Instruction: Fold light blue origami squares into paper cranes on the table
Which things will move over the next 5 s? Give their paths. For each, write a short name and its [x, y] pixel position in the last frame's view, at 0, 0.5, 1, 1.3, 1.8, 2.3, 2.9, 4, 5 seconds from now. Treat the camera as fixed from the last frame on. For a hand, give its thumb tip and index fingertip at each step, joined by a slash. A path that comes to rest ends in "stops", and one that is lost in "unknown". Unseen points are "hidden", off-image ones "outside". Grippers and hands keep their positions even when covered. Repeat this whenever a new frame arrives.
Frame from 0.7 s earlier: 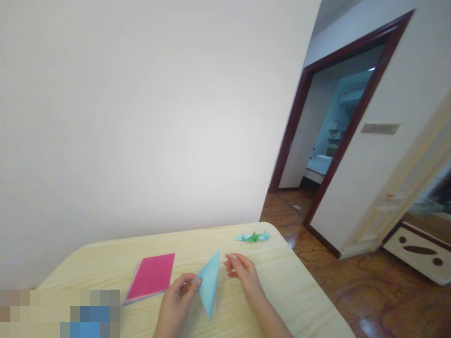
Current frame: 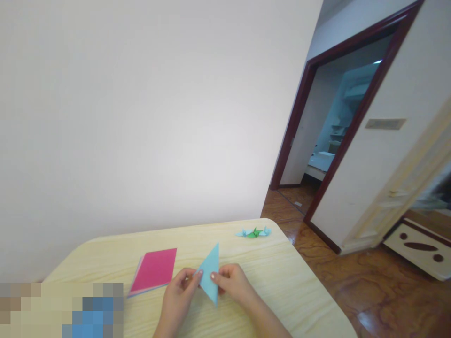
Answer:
light blue origami paper: [210, 273] [206, 271] [204, 269] [200, 267] [203, 269] [208, 283] [211, 254] [201, 256] [208, 257]
left hand: [204, 271]/[201, 278] [201, 270]/[198, 278] [199, 269]/[195, 276] [195, 266]/[191, 274] [198, 269]/[194, 275] [203, 273]/[197, 282] [208, 271]/[207, 269] [201, 267]/[200, 282] [177, 262]/[180, 263]
right hand: [211, 273]/[212, 286] [208, 275]/[210, 287] [205, 285]/[210, 297] [204, 296]/[204, 297] [211, 297]/[203, 285] [213, 275]/[214, 278] [218, 258]/[217, 267] [223, 257]/[221, 263] [215, 265]/[218, 272]

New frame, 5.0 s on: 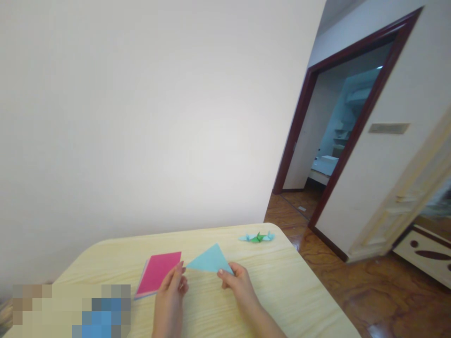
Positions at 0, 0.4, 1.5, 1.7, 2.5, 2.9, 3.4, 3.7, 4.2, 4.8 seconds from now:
light blue origami paper: [212, 261] [207, 265] [214, 285] [212, 282] [217, 277] [216, 278] [217, 280] stops
left hand: [182, 265]/[185, 266] [205, 271]/[202, 278] [209, 273]/[213, 286] [215, 283]/[214, 278] [211, 281]/[209, 279] [209, 278]/[205, 274] [208, 278]/[207, 278] [208, 277]/[207, 278] [210, 279]/[210, 281] [207, 276]/[206, 280]
right hand: [219, 269]/[222, 276] [210, 282]/[210, 283] [222, 279]/[215, 277] [221, 282]/[211, 279] [222, 265]/[222, 272] [221, 267]/[220, 272] [220, 268]/[220, 273] [221, 268]/[221, 274] [220, 273]/[219, 279] [218, 272]/[216, 278]

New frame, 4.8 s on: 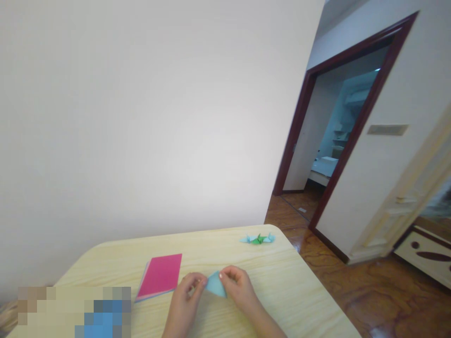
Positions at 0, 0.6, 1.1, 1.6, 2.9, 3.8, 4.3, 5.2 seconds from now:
light blue origami paper: [216, 284] [211, 298] [194, 282] [205, 286] [213, 288] [208, 274] [214, 276] [208, 282]
left hand: [208, 278]/[207, 283] [209, 283]/[208, 291] [191, 270]/[189, 276] [202, 273]/[201, 282] [211, 279]/[210, 285] [205, 279]/[203, 272] [207, 278]/[208, 274] [201, 273]/[206, 270]
right hand: [219, 274]/[217, 280] [216, 288]/[212, 292] [227, 281]/[226, 288] [217, 277]/[218, 278] [228, 262]/[225, 267] [211, 295]/[213, 280] [220, 275]/[220, 267] [217, 284]/[215, 280]

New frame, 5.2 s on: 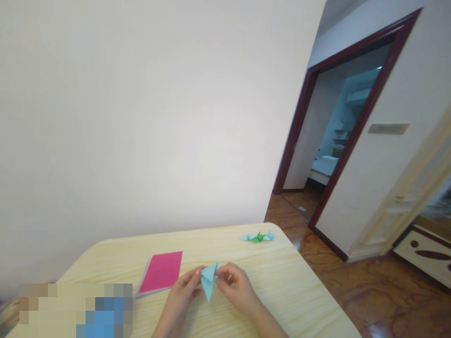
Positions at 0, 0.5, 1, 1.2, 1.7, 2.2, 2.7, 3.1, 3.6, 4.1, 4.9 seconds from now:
light blue origami paper: [209, 279] [208, 277] [211, 277] [213, 276] [214, 277] [214, 279] [216, 279] [214, 282] [217, 283] [216, 281] [218, 292]
left hand: [202, 270]/[206, 268] [203, 270]/[206, 266] [208, 273]/[209, 269] [211, 275]/[211, 277] [213, 276]/[212, 282] [214, 276]/[214, 279] [214, 278]/[214, 282] [212, 277]/[212, 282] [214, 277]/[214, 283] [213, 277]/[212, 282] [218, 282]/[216, 288]
right hand: [218, 281]/[215, 277] [212, 283]/[213, 278] [217, 270]/[218, 275] [218, 270]/[221, 267] [222, 268]/[223, 261] [218, 271]/[222, 260] [211, 280]/[218, 264] [216, 273]/[219, 261] [222, 268]/[225, 270] [223, 266]/[222, 270] [214, 280]/[216, 280]

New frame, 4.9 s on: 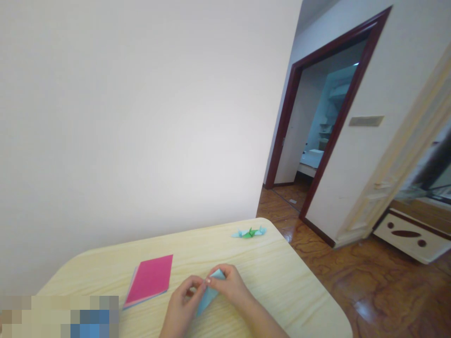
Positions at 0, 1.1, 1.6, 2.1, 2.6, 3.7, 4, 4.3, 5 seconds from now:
light blue origami paper: [210, 292] [206, 280] [207, 282] [203, 288] [205, 289] [200, 296] [207, 289] [204, 278] [207, 278]
left hand: [209, 283]/[207, 289] [202, 281]/[201, 270] [204, 285]/[203, 274] [202, 279]/[203, 278] [204, 282]/[203, 274] [202, 280]/[198, 281] [199, 285]/[203, 276] [200, 279]/[198, 280] [203, 280]/[203, 280]
right hand: [205, 281]/[207, 280] [210, 274]/[217, 264] [211, 276]/[215, 266] [209, 281]/[211, 269] [209, 273]/[215, 273] [208, 286]/[212, 276] [216, 279]/[217, 268] [210, 275]/[211, 278] [212, 277]/[215, 266]

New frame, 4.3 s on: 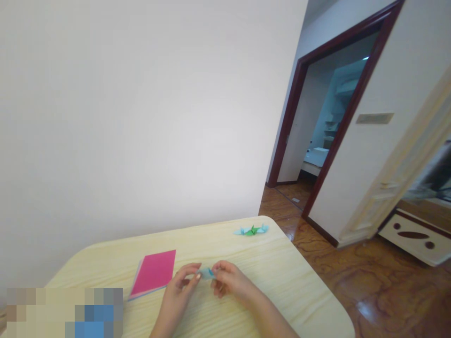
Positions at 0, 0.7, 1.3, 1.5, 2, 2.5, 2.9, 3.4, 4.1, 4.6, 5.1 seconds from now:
left hand: [202, 274]/[201, 275] [206, 275]/[206, 275] [207, 276]/[207, 277] [207, 276]/[206, 276] [206, 276]/[206, 277] [206, 275]/[206, 276] [207, 275]/[206, 276] [204, 273]/[204, 275] [209, 276]/[210, 281] [206, 276]/[207, 278] [201, 272]/[206, 270]
right hand: [212, 270]/[214, 274] [214, 273]/[217, 262] [214, 275]/[217, 263] [215, 274]/[219, 262] [215, 275]/[218, 260] [215, 274]/[218, 266] [215, 274]/[214, 266] [211, 281]/[206, 272] [211, 277]/[207, 276] [209, 280]/[206, 277] [209, 276]/[203, 272]

